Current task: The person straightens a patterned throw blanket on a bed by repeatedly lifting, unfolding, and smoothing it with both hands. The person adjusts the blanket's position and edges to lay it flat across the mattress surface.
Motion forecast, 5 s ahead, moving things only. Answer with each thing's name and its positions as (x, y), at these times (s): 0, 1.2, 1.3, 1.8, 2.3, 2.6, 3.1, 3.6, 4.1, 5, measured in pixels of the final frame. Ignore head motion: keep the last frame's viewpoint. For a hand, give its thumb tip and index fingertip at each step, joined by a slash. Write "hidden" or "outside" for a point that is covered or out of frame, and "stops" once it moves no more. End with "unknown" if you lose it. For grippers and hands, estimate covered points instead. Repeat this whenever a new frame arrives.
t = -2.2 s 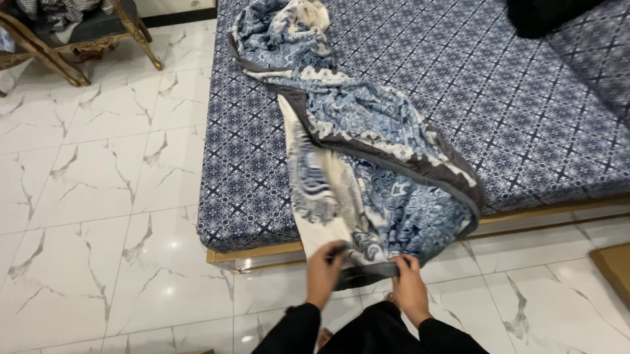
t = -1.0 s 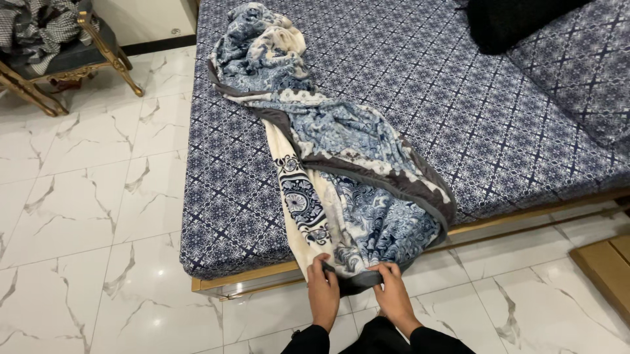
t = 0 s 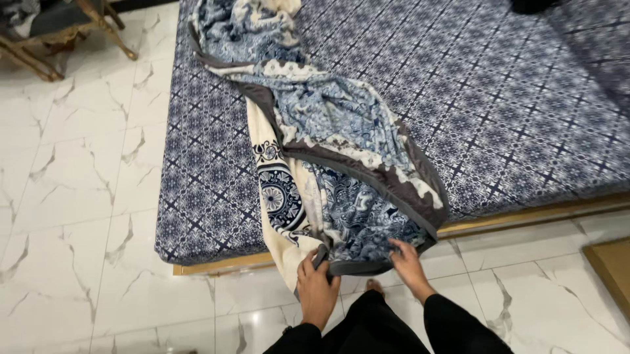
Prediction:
blue and cream patterned blanket: (320, 138) (330, 130) (331, 132) (316, 134) (285, 124) (259, 121) (263, 119) (244, 116) (230, 120) (213, 96)
left hand: (337, 279)/(330, 265) (334, 243)/(336, 247) (329, 240)/(324, 242) (237, 262)/(241, 256) (215, 260)/(214, 257) (186, 257)/(195, 248) (189, 261)/(197, 259) (126, 203)/(139, 196) (141, 195)/(157, 175) (139, 186)/(152, 177)
right hand: (391, 252)/(390, 239) (340, 268)/(342, 256) (342, 269)/(344, 249) (385, 260)/(384, 240) (353, 194)/(357, 184) (327, 174)/(323, 165) (277, 191)/(266, 163) (229, 219)/(222, 214) (189, 241)/(186, 231) (188, 153)/(189, 142)

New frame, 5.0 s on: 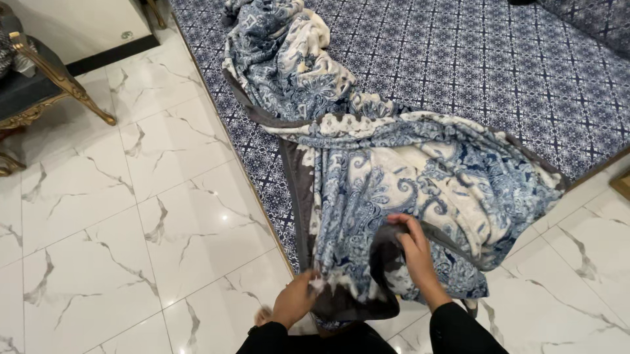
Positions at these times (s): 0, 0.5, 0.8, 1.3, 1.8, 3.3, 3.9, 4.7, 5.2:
blue and cream patterned blanket: (384, 162) (363, 155) (354, 159) (365, 153) (354, 117) (334, 90) (362, 107) (357, 100) (348, 88)
left hand: (316, 292)/(316, 275) (289, 253)/(306, 235) (266, 253)/(285, 250) (273, 196)/(280, 197) (272, 130)/(273, 137) (356, 25)/(362, 15) (299, 90)/(292, 94) (297, 96)/(301, 109) (270, 51)/(277, 58)
right hand: (400, 234)/(392, 222) (319, 240)/(343, 237) (370, 279)/(389, 291) (455, 271)/(464, 266) (341, 135)/(367, 120) (305, 123)/(328, 119) (303, 120)/(313, 120) (293, 119)/(307, 113) (352, 144)/(365, 140)

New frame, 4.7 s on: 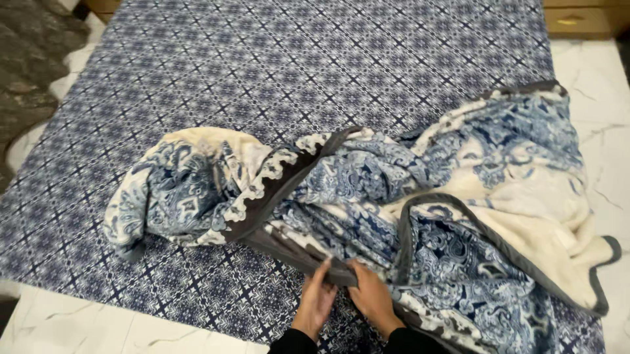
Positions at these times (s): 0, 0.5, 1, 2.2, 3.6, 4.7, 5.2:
blue and cream patterned blanket: (379, 197) (355, 194) (342, 201) (364, 196) (371, 197) (363, 216) (352, 281)
left hand: (323, 261)/(326, 259) (212, 239)/(223, 233) (283, 254)/(282, 249) (289, 190)/(291, 163) (310, 234)/(326, 237) (162, 297)/(172, 289) outside/(232, 349)
right hand: (348, 286)/(348, 261) (428, 243)/(427, 223) (294, 288)/(286, 245) (433, 246)/(458, 235) (327, 234)/(330, 230) (344, 288)/(344, 270) (351, 350)/(358, 334)

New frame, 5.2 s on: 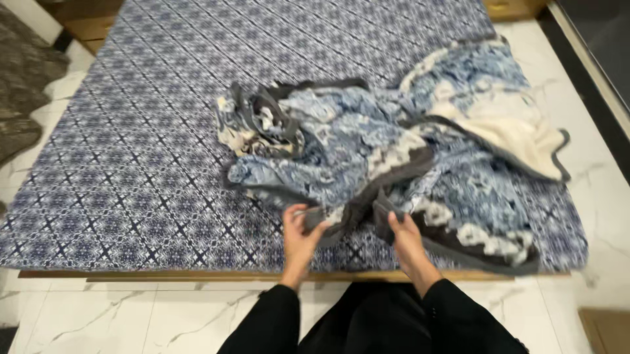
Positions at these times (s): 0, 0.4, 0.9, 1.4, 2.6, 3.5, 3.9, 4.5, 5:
blue and cream patterned blanket: (389, 148) (389, 170) (406, 164) (396, 160) (398, 152) (411, 123) (407, 146) (423, 160) (408, 143)
left hand: (326, 225)/(306, 207) (367, 257)/(364, 239) (381, 258)/(374, 220) (363, 221)/(361, 218) (379, 235)/(372, 215) (262, 192)/(246, 180) (273, 209)/(267, 209) (396, 265)/(394, 233) (254, 219)/(250, 211)
right hand: (393, 213)/(395, 210) (375, 247)/(372, 231) (380, 245)/(385, 232) (410, 220)/(403, 219) (385, 201)/(393, 198) (579, 36)/(592, 29) (582, 96)/(577, 86) (500, 231)/(499, 218) (474, 193)/(473, 189)

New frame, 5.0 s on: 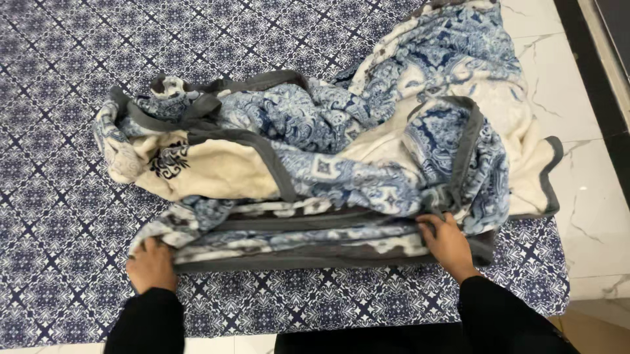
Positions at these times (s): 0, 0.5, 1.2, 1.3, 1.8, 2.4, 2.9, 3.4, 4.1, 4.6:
blue and cream patterned blanket: (349, 162) (335, 160) (343, 161) (340, 159) (342, 160) (355, 186) (354, 256) (351, 279) (374, 264) (367, 213)
left hand: (166, 268)/(161, 257) (312, 249)/(314, 232) (356, 290)/(371, 279) (355, 283)/(368, 273) (343, 241)/(351, 228) (296, 324)/(302, 309) outside outside (323, 297)/(299, 282) (308, 198)/(298, 189)
right hand: (423, 228)/(423, 220) (514, 204)/(516, 203) (560, 178)/(561, 173) (555, 186)/(558, 181) (564, 206)/(565, 203) (525, 263)/(526, 257) outside outside outside outside

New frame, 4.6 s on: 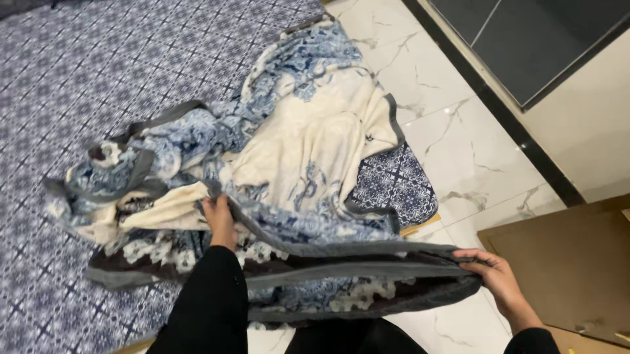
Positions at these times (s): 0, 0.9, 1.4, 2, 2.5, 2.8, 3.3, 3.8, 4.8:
blue and cream patterned blanket: (266, 187) (287, 167) (287, 175) (281, 201) (222, 236) (208, 232) (175, 213) (167, 191) (153, 186)
left hand: (224, 193)/(217, 190) (340, 216)/(339, 198) (384, 295)/(366, 252) outside/(310, 335) outside outside outside outside (77, 293)/(60, 287)
right hand: (465, 265)/(455, 257) (452, 295)/(458, 281) (374, 267)/(372, 243) (340, 317)/(326, 304) (285, 337)/(281, 316) (246, 338)/(249, 319) (205, 286)/(204, 265) (212, 253)/(212, 231) (152, 277)/(145, 226)

